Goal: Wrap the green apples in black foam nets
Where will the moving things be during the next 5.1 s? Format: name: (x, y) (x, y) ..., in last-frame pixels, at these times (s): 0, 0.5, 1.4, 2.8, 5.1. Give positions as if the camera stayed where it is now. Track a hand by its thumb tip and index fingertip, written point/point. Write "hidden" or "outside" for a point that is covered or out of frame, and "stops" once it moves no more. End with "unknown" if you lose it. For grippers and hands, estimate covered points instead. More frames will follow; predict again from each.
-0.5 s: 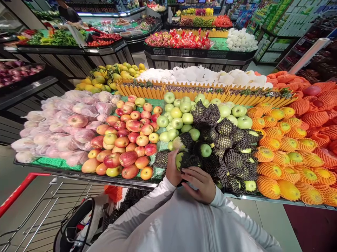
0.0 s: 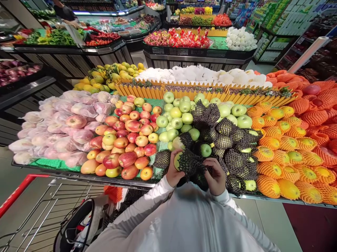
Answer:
green apple: (183, 162) (188, 168) (189, 170) (239, 148) hidden
black foam net: (192, 165) (192, 170) (193, 171) (236, 146) hidden
yellowish apple in black net: (182, 142) (182, 142) (182, 142) (184, 142) (181, 158)
left hand: (186, 174)/(182, 151) (173, 162)/(191, 161) (191, 180)/(189, 159) (188, 148)/(179, 136) (190, 154)/(197, 150)
right hand: (205, 167)/(203, 165) (196, 179)/(195, 165) (201, 181)/(203, 164) (227, 146)/(245, 142) unknown

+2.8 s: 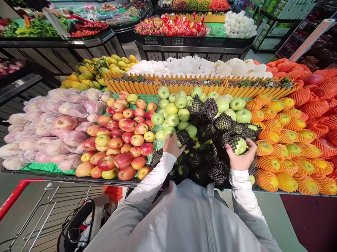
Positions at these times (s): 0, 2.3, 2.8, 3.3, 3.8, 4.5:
green apple: (239, 146) hidden (204, 181) (234, 174) (247, 151) (235, 102)
black foam net: (235, 143) hidden (206, 181) (234, 176) (248, 153) (234, 102)
yellowish apple in black net: (182, 140) (178, 158) (182, 152) (208, 150) (208, 147) (208, 147)
left hand: (186, 146)/(176, 134) (187, 153)/(195, 148) (171, 147)/(191, 148) (213, 157)/(208, 143) (204, 150)/(201, 139) (190, 149)/(184, 141)

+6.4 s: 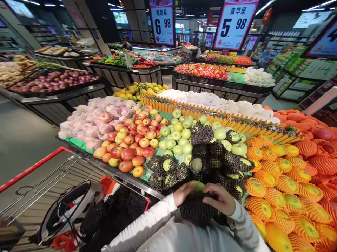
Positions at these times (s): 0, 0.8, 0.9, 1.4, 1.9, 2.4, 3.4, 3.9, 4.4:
green apple: (197, 190) (205, 212) (207, 209) (189, 195) (179, 176) (180, 159) (174, 157) stops
black foam net: (197, 208) (203, 216) (204, 213) (188, 195) (180, 179) (181, 160) (174, 157) stops
black foam net: hidden hidden hidden hidden hidden hidden (207, 174) (210, 182) (209, 181)
left hand: (195, 184)/(203, 189) (196, 194)/(206, 201) (200, 194)/(207, 199) (182, 178)/(186, 180) (180, 188)/(180, 164) (181, 168)/(179, 156) (193, 166)/(197, 165) (186, 155)/(191, 144) (177, 146)/(186, 148)
right hand: (204, 199)/(204, 195) (210, 236)/(200, 192) (206, 224)/(201, 193) (196, 199)/(192, 178) (192, 185)/(184, 176) (201, 179)/(193, 171) (200, 178)/(196, 175) (217, 180)/(216, 183) (217, 183)/(219, 177)

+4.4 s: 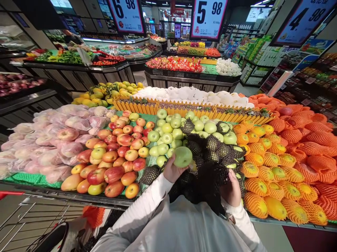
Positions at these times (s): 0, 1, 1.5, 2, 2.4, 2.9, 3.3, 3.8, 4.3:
green apple: (182, 157) (191, 179) (196, 189) (195, 190) (197, 185) (196, 182) (189, 172) (180, 114) (190, 112)
black foam net: (213, 178) (197, 201) (197, 193) (191, 194) (195, 188) (192, 182) (190, 174) (181, 113) (190, 112)
left hand: (175, 152)/(184, 151) (185, 165)/(198, 175) (197, 174)/(202, 182) unknown
right hand: (222, 179)/(222, 171) (210, 193)/(209, 193) (201, 173)/(199, 176) (194, 197)/(191, 178) (207, 176)/(197, 167) (206, 174)/(199, 163) (210, 177)/(202, 168) (212, 198)/(206, 187) (223, 177)/(220, 171)

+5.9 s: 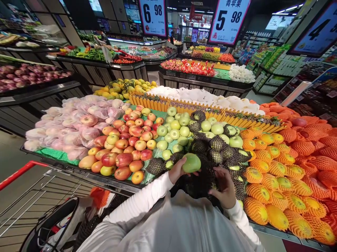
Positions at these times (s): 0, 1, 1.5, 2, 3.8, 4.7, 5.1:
green apple: (191, 163) (190, 168) (190, 180) (191, 186) (193, 178) (170, 157) (159, 150)
black foam net: (204, 182) (191, 190) (191, 192) (191, 189) (194, 179) (172, 157) (160, 150)
left hand: (187, 156)/(198, 162) (186, 162)/(196, 166) (190, 167)/(196, 177) unknown
right hand: (208, 189)/(214, 169) (199, 191)/(204, 192) (204, 182)/(202, 179) (198, 172)/(197, 174) (202, 169)/(192, 170) (192, 185)/(188, 176) (193, 181)/(188, 175)

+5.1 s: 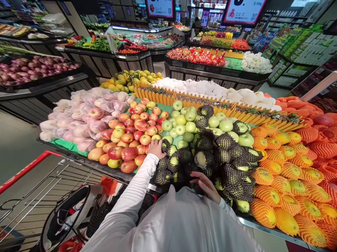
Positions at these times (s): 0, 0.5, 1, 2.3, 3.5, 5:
green apple: hidden hidden (201, 129) hidden (198, 176) (205, 175)
black foam net: hidden hidden hidden (213, 171) (200, 180) (204, 173)
left hand: (164, 153)/(162, 141) (186, 150)/(189, 144) (209, 133)/(209, 136) unknown
right hand: (198, 180)/(193, 174) (198, 178)/(193, 173) (204, 180)/(199, 175) (211, 171)/(209, 169) (206, 176)/(205, 179) (200, 183)/(209, 164)

